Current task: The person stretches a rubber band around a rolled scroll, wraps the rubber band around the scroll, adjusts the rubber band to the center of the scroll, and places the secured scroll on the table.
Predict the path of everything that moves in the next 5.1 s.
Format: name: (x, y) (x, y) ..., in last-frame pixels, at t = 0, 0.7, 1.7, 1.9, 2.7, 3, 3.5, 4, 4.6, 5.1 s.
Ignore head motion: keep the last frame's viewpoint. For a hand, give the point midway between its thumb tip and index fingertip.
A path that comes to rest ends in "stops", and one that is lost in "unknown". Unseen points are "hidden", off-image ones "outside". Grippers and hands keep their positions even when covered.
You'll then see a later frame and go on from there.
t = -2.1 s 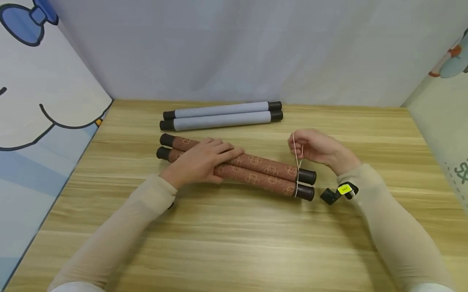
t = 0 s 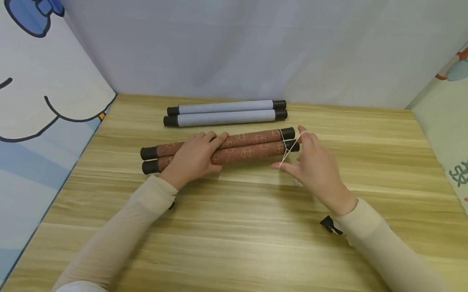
red-brown patterned scroll: hidden (226, 162) (227, 164) (227, 164) (223, 163) (227, 167) (221, 163) (227, 172) (225, 166) (225, 167)
white rubber band: hidden (293, 166) (297, 169) (296, 168) (278, 172) (276, 170) (279, 173) (276, 173) (273, 179) (278, 174)

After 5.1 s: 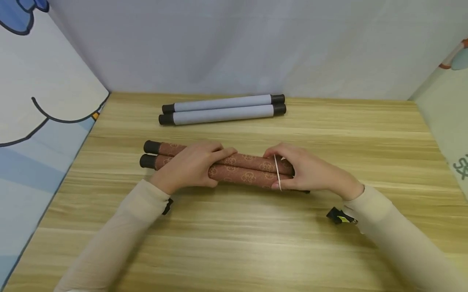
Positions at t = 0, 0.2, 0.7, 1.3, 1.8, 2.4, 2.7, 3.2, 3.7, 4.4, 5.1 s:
white rubber band: (278, 173) (277, 175) (276, 176) (282, 186) (274, 174) (276, 178) (279, 181) (280, 178) (285, 185) (289, 180) (283, 180)
right hand: (263, 170) (263, 174) (261, 173) (268, 180) (261, 171) (270, 173) (272, 176) (272, 176) (268, 179) (275, 166) (268, 167)

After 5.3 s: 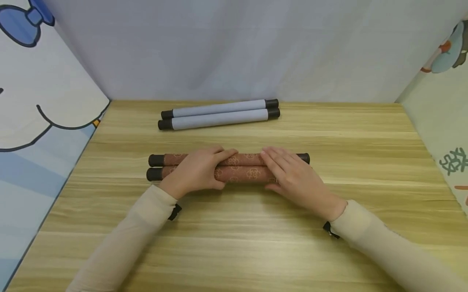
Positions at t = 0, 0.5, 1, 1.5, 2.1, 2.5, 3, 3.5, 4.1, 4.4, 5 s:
red-brown patterned scroll: (229, 168) (236, 168) (240, 165) (242, 161) (255, 162) (247, 159) (242, 151) (242, 153) (243, 157) stops
white rubber band: (276, 179) (276, 174) (276, 169) (272, 162) (269, 168) (258, 160) (255, 151) (253, 153) (254, 158) stops
left hand: (228, 166) (232, 166) (216, 162) (221, 162) (229, 163) (223, 160) (224, 154) (224, 153) (224, 158) (225, 159) (228, 151)
right hand: (261, 169) (254, 170) (268, 165) (267, 162) (258, 163) (269, 159) (285, 151) (281, 152) unknown

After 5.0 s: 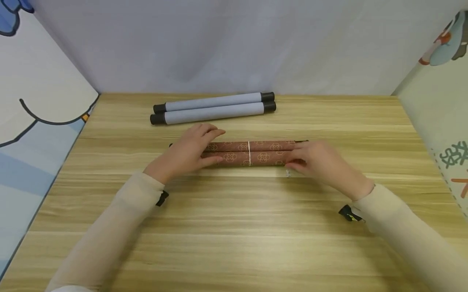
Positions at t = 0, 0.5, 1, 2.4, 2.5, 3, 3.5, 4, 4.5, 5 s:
white rubber band: (287, 173) (273, 173) (258, 174) (252, 185) (254, 192) (258, 197) (268, 182) (261, 189) (246, 191) (256, 188)
left hand: (223, 147) (234, 162) (252, 173) (238, 173) (242, 168) (254, 196) (245, 179) (254, 188) (244, 188) (245, 188)
right hand: (280, 164) (283, 174) (256, 174) (253, 191) (250, 198) (260, 197) (262, 185) (259, 188) (262, 182) (254, 187)

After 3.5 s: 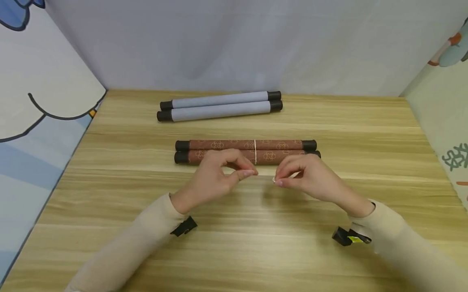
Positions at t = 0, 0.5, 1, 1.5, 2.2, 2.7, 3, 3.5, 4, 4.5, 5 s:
white rubber band: (274, 180) (268, 187) (252, 189) (262, 186) (273, 176) (272, 188) (265, 178) (277, 171) (282, 181) (277, 176) (275, 190)
left hand: (252, 177) (261, 185) (251, 185) (252, 186) (249, 188) (253, 190) (260, 190) (265, 189) (267, 204) (265, 198) (262, 218)
right hand: (269, 183) (266, 186) (268, 180) (261, 185) (278, 166) (252, 184) (250, 181) (255, 176) (262, 163) (265, 185) (264, 181)

